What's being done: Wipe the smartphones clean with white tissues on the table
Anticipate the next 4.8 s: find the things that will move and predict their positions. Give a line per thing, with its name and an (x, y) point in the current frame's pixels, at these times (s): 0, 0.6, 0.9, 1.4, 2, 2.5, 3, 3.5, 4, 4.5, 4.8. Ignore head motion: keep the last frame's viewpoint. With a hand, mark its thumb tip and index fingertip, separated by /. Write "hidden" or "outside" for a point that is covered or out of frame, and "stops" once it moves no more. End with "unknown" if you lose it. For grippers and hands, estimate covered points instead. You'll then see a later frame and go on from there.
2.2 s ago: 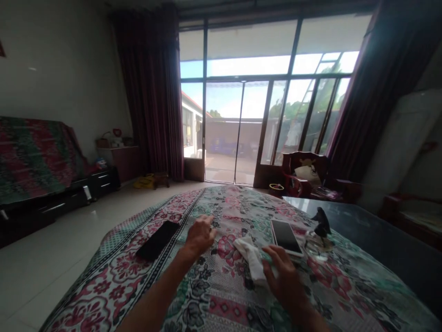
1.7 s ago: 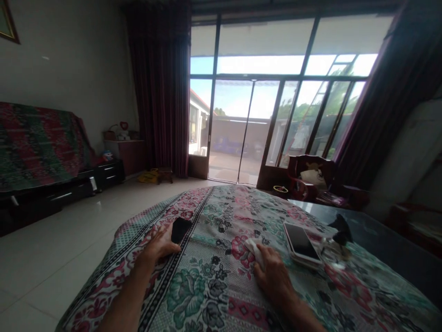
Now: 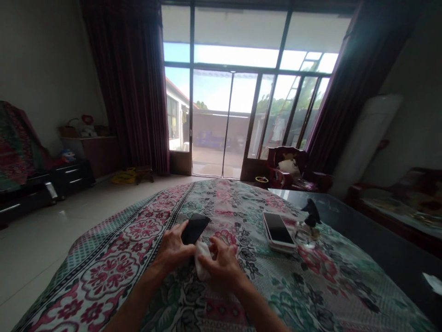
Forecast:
dark blue smartphone: (193, 231) (208, 245) (207, 250) (216, 257) (219, 258) (220, 259) (220, 261) (219, 261) (220, 262) (220, 257) (219, 259)
white tissue: (202, 258) (224, 239) (223, 243) (239, 257) (222, 231) (220, 231) (217, 233) (215, 235) (237, 266) (216, 232) (238, 268)
left hand: (191, 246)/(189, 222) (206, 261)/(202, 236) (204, 251)/(201, 236) (203, 253)/(211, 251) (213, 267)/(211, 244) (213, 288)/(212, 243) (211, 288)/(213, 244) (211, 287)/(212, 244) (211, 287)/(210, 241) (211, 279)/(212, 243) (210, 279)/(214, 247)
right hand: (203, 257)/(207, 242) (228, 244)/(223, 238) (230, 248)/(225, 246) (235, 241)/(235, 240) (228, 231)/(222, 229) (224, 230)/(222, 234) (219, 232)/(221, 239) (219, 236)/(219, 242) (218, 249)/(211, 251) (217, 229)/(219, 236) (219, 247)/(213, 245)

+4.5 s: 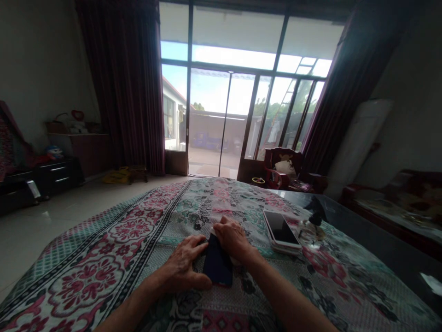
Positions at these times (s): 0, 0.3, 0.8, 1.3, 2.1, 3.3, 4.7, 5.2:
dark blue smartphone: (218, 260) (217, 262) (217, 257) (217, 257) (218, 254) (216, 247) (221, 257) (214, 255)
white tissue: (215, 231) (240, 273) (215, 231) (234, 262) (240, 267) (243, 270) (247, 254) (215, 239)
left hand: (209, 285)/(210, 244) (208, 286)/(212, 248) (206, 280)/(209, 249) (204, 277)/(210, 249) (222, 280)/(211, 245) (216, 272)/(209, 243) (211, 281)/(212, 241) (210, 272)/(204, 248)
right hand: (216, 229)/(217, 236) (218, 248)/(211, 247) (217, 230)/(215, 232) (219, 241)/(214, 244) (224, 240)/(218, 241) (229, 253)/(218, 253) (234, 226)/(231, 229) (219, 240)/(219, 245)

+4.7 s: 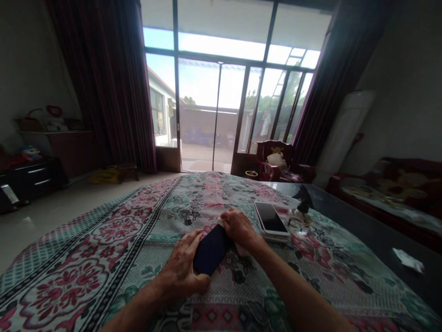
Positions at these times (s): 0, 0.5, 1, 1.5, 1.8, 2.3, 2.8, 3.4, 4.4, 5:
dark blue smartphone: (212, 250) (205, 248) (209, 244) (215, 235) (210, 241) (212, 238) (210, 238) (208, 245) (214, 240) (210, 241)
white tissue: (238, 245) (206, 233) (238, 252) (223, 268) (240, 249) (232, 265) (232, 270) (217, 228) (226, 270) (224, 221)
left hand: (201, 275)/(203, 235) (200, 266)/(195, 243) (201, 265)/(194, 242) stops
right hand: (225, 219)/(222, 222) (209, 233)/(210, 238) (222, 221)/(223, 227) (203, 246)/(198, 247) (227, 219)/(226, 225) (210, 249)/(202, 250) (216, 252)/(209, 252) (215, 229)/(214, 234) (206, 240)/(201, 244) (230, 223)/(226, 224)

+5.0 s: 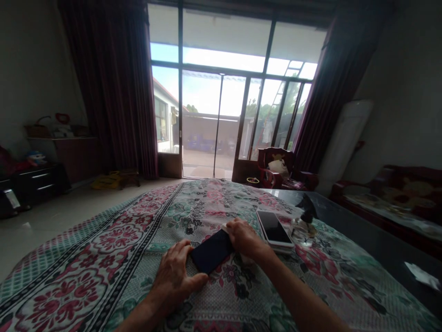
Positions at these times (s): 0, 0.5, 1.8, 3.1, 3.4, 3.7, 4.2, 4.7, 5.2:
dark blue smartphone: (212, 251) (209, 254) (206, 256) (207, 248) (210, 252) (210, 254) (214, 272) stops
white tissue: (227, 230) (213, 235) (209, 242) (225, 233) (233, 248) (235, 254) (238, 261) (235, 256) (240, 275)
left hand: (201, 274)/(194, 250) (200, 273)/(191, 249) (197, 274)/(193, 250) (188, 263)/(192, 240) (186, 271)/(191, 242) (186, 276)/(192, 246) (184, 295)/(194, 255) (193, 295)/(194, 255) (195, 294)/(195, 257)
right hand: (232, 232)/(228, 234) (217, 243)/(213, 245) (214, 252)/(211, 251) (233, 236)/(225, 237) (242, 254)/(231, 252) (247, 265)/(233, 256) (249, 263)/(236, 257) (245, 259)/(232, 256) (251, 283)/(235, 279)

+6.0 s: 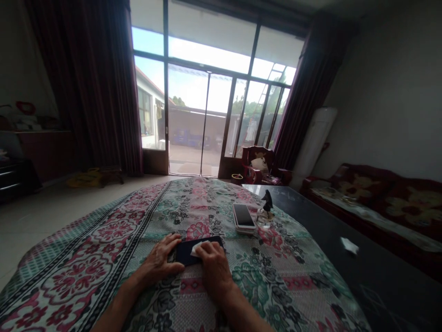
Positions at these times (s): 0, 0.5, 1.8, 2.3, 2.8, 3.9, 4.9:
dark blue smartphone: (195, 250) (197, 251) (193, 251) (195, 250) (204, 247) stops
white tissue: (197, 249) (216, 244) (203, 240) (201, 243) (184, 242) (177, 251) (190, 254)
right hand: (200, 257)/(193, 252) (225, 254)/(214, 245) (210, 245)/(201, 241) (206, 249)/(197, 244) (188, 249)/(181, 244) (178, 259)/(173, 253) (195, 258)/(186, 257)

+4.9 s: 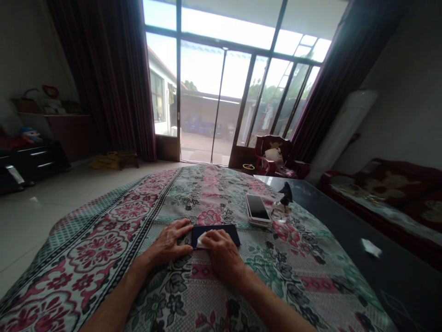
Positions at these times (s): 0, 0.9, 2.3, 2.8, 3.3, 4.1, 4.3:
white tissue: (202, 241) (220, 234) (226, 227) (205, 233) (207, 233) (206, 229) (222, 221)
left hand: (190, 248)/(193, 227) (190, 247)/(192, 225) (199, 244)/(199, 220) stops
right hand: (207, 246)/(198, 243) (227, 242)/(216, 234) (232, 232)/(223, 227) (207, 247)/(199, 235) (209, 244)/(201, 235) (210, 242)/(202, 230) (230, 231)/(220, 221)

